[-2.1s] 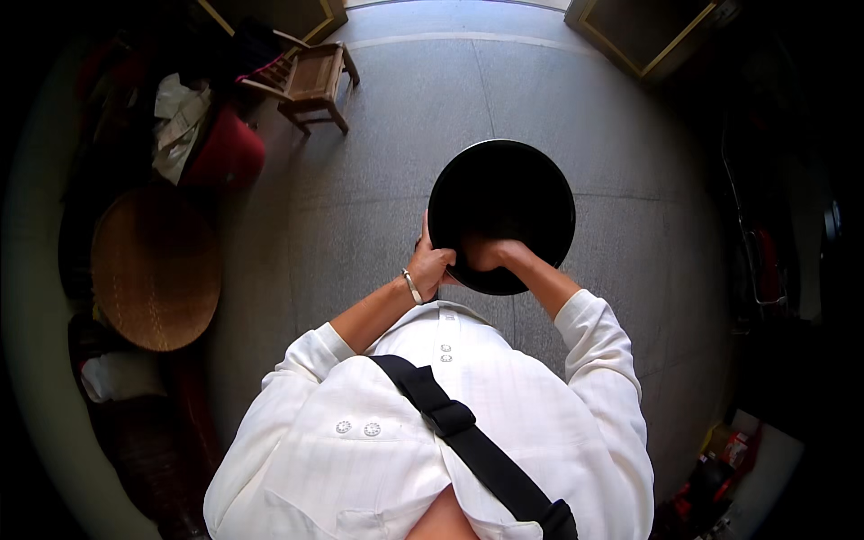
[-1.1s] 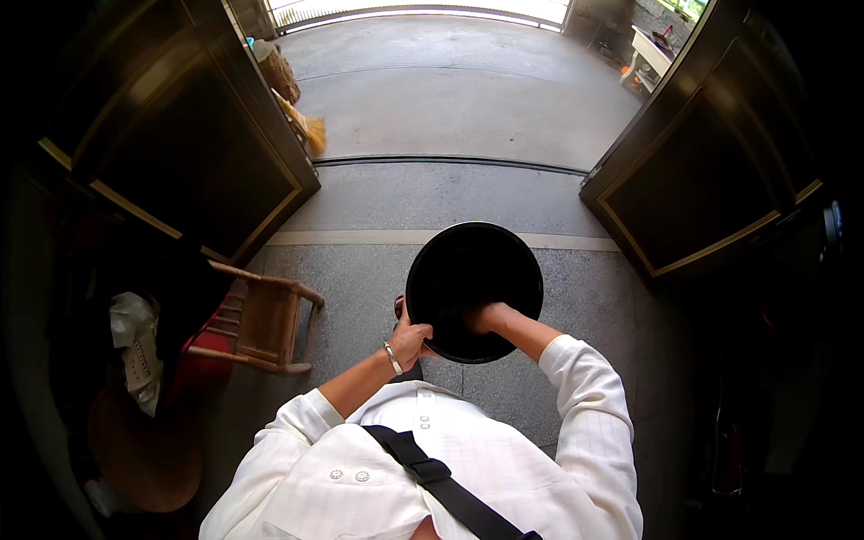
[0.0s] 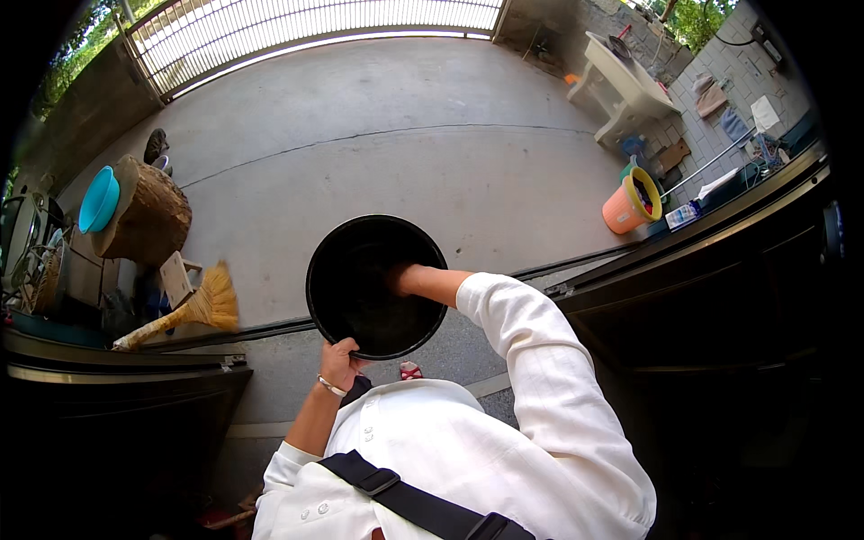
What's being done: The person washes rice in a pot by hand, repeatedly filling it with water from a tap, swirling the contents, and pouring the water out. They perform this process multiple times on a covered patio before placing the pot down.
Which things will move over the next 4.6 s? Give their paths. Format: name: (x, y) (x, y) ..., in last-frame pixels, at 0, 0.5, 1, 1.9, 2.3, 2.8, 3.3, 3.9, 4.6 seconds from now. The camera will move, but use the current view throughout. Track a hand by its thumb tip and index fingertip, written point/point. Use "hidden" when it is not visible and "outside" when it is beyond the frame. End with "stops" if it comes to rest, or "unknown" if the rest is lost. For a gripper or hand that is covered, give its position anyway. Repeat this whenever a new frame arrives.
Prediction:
black and gold rice cooker pot: (377, 286) (304, 177) (258, 118) (192, 89) (181, 90) (172, 92) (169, 96) (169, 100) (174, 112)
left hand: (355, 347)/(359, 327) (283, 220)/(269, 204) (247, 150)/(248, 145) (189, 106)/(192, 103) (185, 103)/(189, 100) (177, 103)/(179, 100) (173, 106)/(175, 103) (173, 110)/(174, 107) (169, 121)/(175, 122)
right hand: (392, 293)/(387, 285) (288, 194)/(291, 191) (269, 145)/(271, 147) (192, 99)/(192, 100) (184, 93)/(186, 92) (178, 94)/(181, 92) (174, 99)/(177, 96) (175, 102)/(176, 101) (159, 98)/(160, 100)

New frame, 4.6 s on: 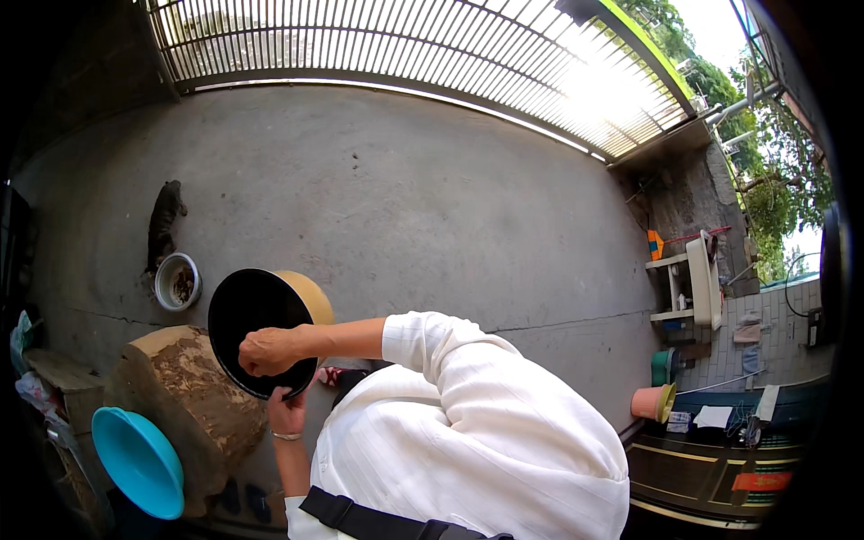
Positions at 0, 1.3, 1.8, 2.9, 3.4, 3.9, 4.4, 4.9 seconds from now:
black and gold rice cooker pot: (269, 332) (300, 264) (261, 226) (253, 114) (228, 129) (216, 141) stops
left hand: (285, 391)/(290, 376) (310, 316)/(313, 306) (241, 269)/(252, 273) (195, 274)/(195, 270) (201, 269)/(200, 266) stops
right hand: (259, 375)/(260, 372) (351, 243)/(343, 245) (317, 209)/(306, 212) (281, 107)/(280, 109) (254, 114)/(253, 118) (241, 121)/(240, 127) stops

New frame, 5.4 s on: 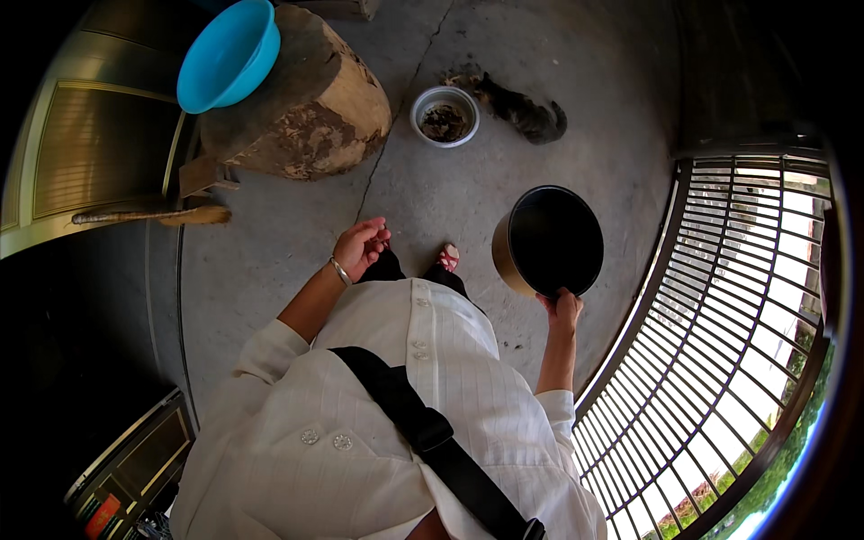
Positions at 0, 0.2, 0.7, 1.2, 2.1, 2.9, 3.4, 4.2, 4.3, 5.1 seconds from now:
black and gold rice cooker pot: (548, 243) (544, 236) (472, 207) (337, 212) (243, 283) (225, 349) (247, 419) (277, 481) (276, 483) (306, 528)
left hand: (375, 228)/(383, 222) (369, 230)/(377, 224) (329, 283)/(335, 272) (271, 310)/(276, 292) (246, 335)/(240, 320) (254, 384)/(251, 375) (281, 430)/(279, 424) (298, 477)/(296, 474) (297, 478)/(295, 476) (318, 519)/(317, 518)
right hand: (558, 289)/(554, 284) (556, 280)/(551, 276) (499, 249)/(493, 245) (376, 249)/(369, 244) (280, 265)/(274, 236) (243, 316)/(211, 294) (236, 401)/(212, 394) (254, 468)/(252, 469) (253, 469)/(252, 471) (282, 523)/(286, 524)

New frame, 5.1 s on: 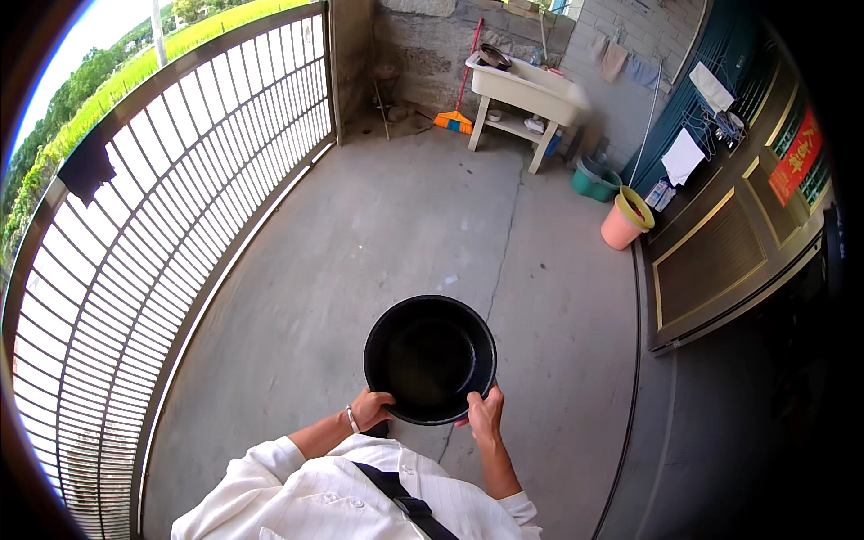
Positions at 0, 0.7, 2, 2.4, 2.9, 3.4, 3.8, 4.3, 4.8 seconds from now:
black and gold rice cooker pot: (431, 359) (442, 203) (484, 151) (519, 171) (551, 199) (568, 228) (595, 265) (634, 340) (641, 417)
left hand: (394, 398)/(402, 387) (419, 238)/(425, 232) (456, 160)/(464, 167) (486, 171)/(494, 177) (517, 188)/(526, 194) (532, 214)/(540, 224) (560, 248)/(566, 262) (615, 311)/(616, 325) (625, 384)/(628, 385)
right hand: (475, 394)/(475, 371) (480, 216)/(477, 208) (472, 168)/(487, 161) (499, 192)/(512, 189) (523, 218)/(534, 216) (537, 241)/(550, 242) (565, 271)/(576, 277) (638, 340)/(647, 345) (668, 406)/(667, 408)

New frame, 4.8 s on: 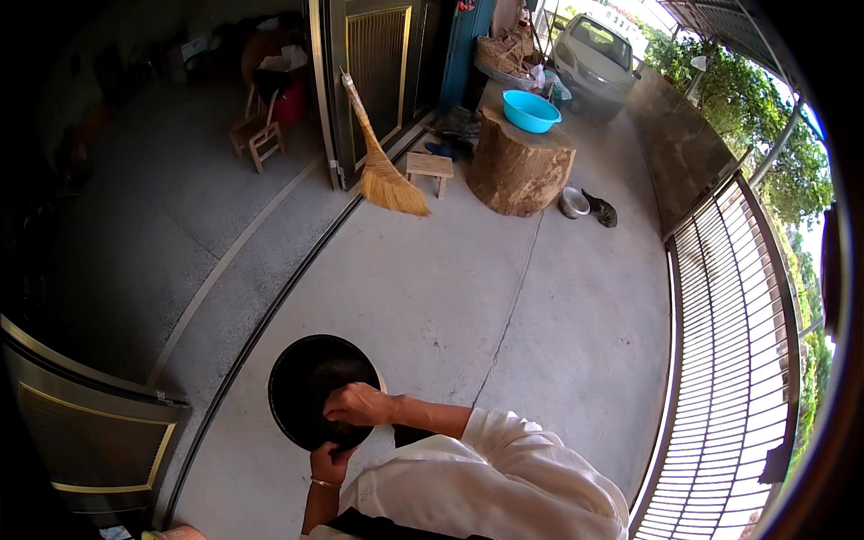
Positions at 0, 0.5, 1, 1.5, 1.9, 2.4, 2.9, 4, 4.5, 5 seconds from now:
black and gold rice cooker pot: (327, 393) (291, 327) (301, 302) (383, 257) (489, 230) (586, 222) (624, 218) (658, 194) (651, 171) (645, 149)
left hand: (348, 448)/(343, 445) (286, 375)/(291, 361) (281, 344)/(288, 335) (361, 293)/(371, 294) (468, 250)/(474, 258) (568, 226)/(570, 232) (615, 222)/(614, 229) (659, 199)/(657, 203) (654, 177)/(653, 181) (648, 154)/(647, 158)
right hand: (335, 409)/(334, 406) (291, 331)/(290, 328) (292, 304)/(290, 295) (457, 250)/(456, 242) (577, 283)/(572, 283) (593, 371)/(590, 373) (637, 350)/(635, 351) (680, 297)/(677, 299) (681, 213)/(679, 214) (675, 222)/(674, 224)

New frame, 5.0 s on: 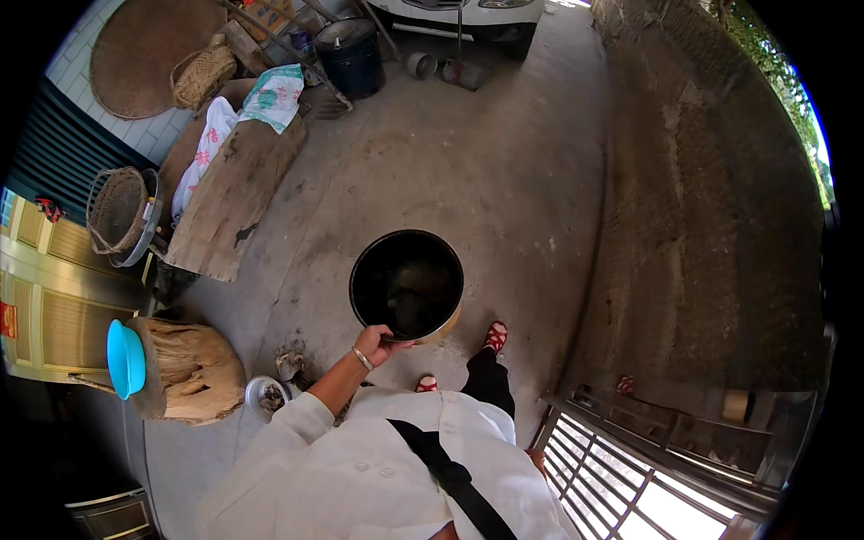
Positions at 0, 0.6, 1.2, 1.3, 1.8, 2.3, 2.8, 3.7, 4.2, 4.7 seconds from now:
black and gold rice cooker pot: (406, 286) (403, 148) (386, 70) (383, 67) (393, 51) (392, 74) (393, 89) (399, 63) (410, 73) (421, 95)
metal saucepan with long handle: (421, 65) (421, 65) (421, 65) (421, 65) (421, 65) (421, 65) (420, 73) (387, 34) (367, 19) (348, 27)
left hand: (389, 332)/(402, 329) (408, 176)/(414, 180) (395, 83)/(400, 86) (393, 77)/(397, 80) (413, 43)/(410, 53) (416, 61)/(411, 72) (415, 73)/(411, 87) (425, 49)/(423, 61) (437, 61)/(432, 67) (447, 78)/(442, 85)
right hand: (523, 447)/(521, 448) (566, 182)/(565, 183) (515, 106)/(513, 107) (503, 93)/(500, 94) (442, 57)/(443, 58) (445, 66)/(445, 68) (442, 74)/(439, 74) (413, 37)/(418, 35) (396, 22)/(402, 21) (380, 25)/(384, 25)

